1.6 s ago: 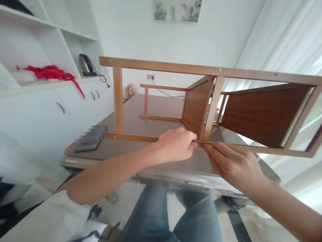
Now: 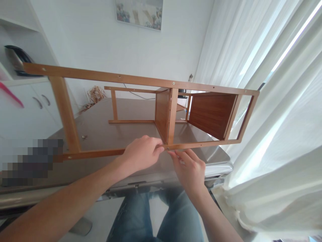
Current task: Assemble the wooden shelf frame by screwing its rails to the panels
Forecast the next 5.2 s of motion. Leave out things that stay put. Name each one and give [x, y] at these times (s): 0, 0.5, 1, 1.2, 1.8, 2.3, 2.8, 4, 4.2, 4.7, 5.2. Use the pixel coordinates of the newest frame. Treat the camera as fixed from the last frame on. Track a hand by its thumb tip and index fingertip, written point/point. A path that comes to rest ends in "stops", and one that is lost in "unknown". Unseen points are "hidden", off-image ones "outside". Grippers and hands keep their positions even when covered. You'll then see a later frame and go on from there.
small metal hex key: [171, 151] [168, 154] [166, 164] [170, 170] [180, 134] [171, 118] [173, 118] [171, 116] [170, 116] [171, 117] [170, 120]
left hand: [161, 147]/[159, 153] [160, 151]/[158, 157] [155, 156]/[152, 164] [155, 157]/[154, 165] [155, 132]/[156, 130] [153, 117]/[157, 115] stops
right hand: [172, 152]/[174, 154] [172, 157]/[171, 158] [171, 171]/[165, 174] [175, 175]/[168, 175] [184, 140]/[180, 140] [178, 124]/[170, 126] [174, 121]/[171, 126] [181, 122]/[177, 130] [180, 121]/[178, 129] [179, 121]/[177, 126] [173, 122]/[176, 121]

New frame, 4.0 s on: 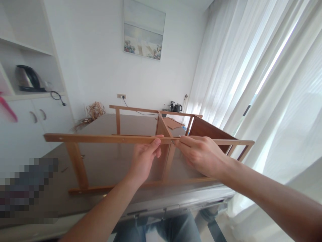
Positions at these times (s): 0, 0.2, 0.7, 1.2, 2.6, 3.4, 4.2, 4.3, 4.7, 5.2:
right hand: [185, 145]/[181, 153] [184, 144]/[182, 151] [183, 144]/[181, 149] [178, 146]/[180, 144] [178, 145]/[181, 147] [179, 144]/[181, 144] [178, 144]/[181, 145] [178, 144]/[181, 145] [179, 144]/[182, 148] [179, 144]/[183, 150]

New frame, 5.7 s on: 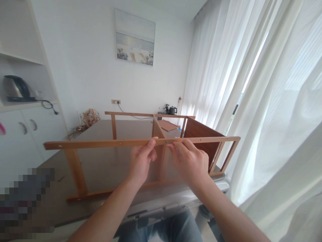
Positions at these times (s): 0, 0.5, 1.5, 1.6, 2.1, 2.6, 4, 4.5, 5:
small metal hex key: [170, 143] [176, 138] [169, 170] [170, 170] [169, 169] [169, 166] [170, 169] stops
left hand: [155, 140]/[158, 140] [155, 184]/[154, 181] [161, 167]/[155, 173] [161, 166]/[156, 173] [161, 166]/[156, 171] [161, 166]/[157, 171] [162, 167]/[157, 174] [163, 167]/[158, 175] [163, 169]/[157, 177]
right hand: [172, 144]/[176, 150] [181, 148]/[172, 150] [174, 176]/[170, 176] [174, 174]/[170, 175] [175, 171]/[169, 172] [179, 168]/[173, 173] [174, 172]/[172, 173] [172, 175]/[171, 178] [176, 174]/[171, 175]

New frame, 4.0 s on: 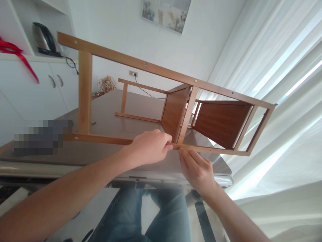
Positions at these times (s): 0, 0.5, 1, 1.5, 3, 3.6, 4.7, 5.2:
small metal hex key: [179, 149] [177, 150] [179, 150] [177, 150] [184, 145] [180, 157] [174, 168] [175, 169]
left hand: [171, 145]/[164, 150] [172, 145]/[164, 151] [171, 147]/[163, 153] [170, 147]/[161, 154] [175, 140]/[166, 148] [171, 151]/[164, 159] [164, 160]/[160, 164] [166, 161]/[162, 166]
right hand: [182, 154]/[179, 154] [179, 156]/[177, 158] [184, 155]/[178, 155] [183, 157]/[178, 153] [188, 146]/[184, 149] [184, 159]/[184, 160] [174, 169]/[176, 168] [176, 170]/[178, 169]

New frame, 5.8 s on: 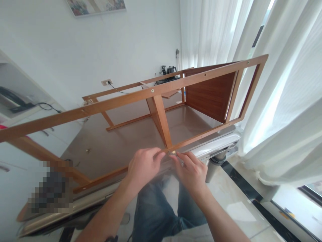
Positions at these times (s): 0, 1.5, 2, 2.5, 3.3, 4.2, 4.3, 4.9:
small metal hex key: [174, 155] [173, 146] [172, 146] [171, 146] [169, 145] [172, 146] [171, 147] [171, 148]
left hand: [162, 152]/[161, 156] [160, 144]/[160, 151] stops
right hand: [173, 155]/[176, 155] [173, 148]/[176, 150] [173, 148]/[175, 149] [177, 150]/[172, 148] [174, 150]/[170, 147] [173, 149]/[175, 147] [173, 149]/[175, 148] [173, 151]/[173, 151]

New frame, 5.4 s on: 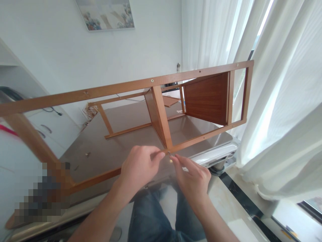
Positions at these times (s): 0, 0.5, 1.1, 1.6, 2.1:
left hand: [162, 152]/[161, 159] [162, 152]/[161, 160] [162, 152]/[161, 159] [162, 152]/[161, 158] [160, 159]/[159, 165]
right hand: [174, 157]/[174, 159] [174, 157]/[174, 159] [175, 157]/[175, 158] [174, 157]/[174, 158] [180, 171]/[172, 167]

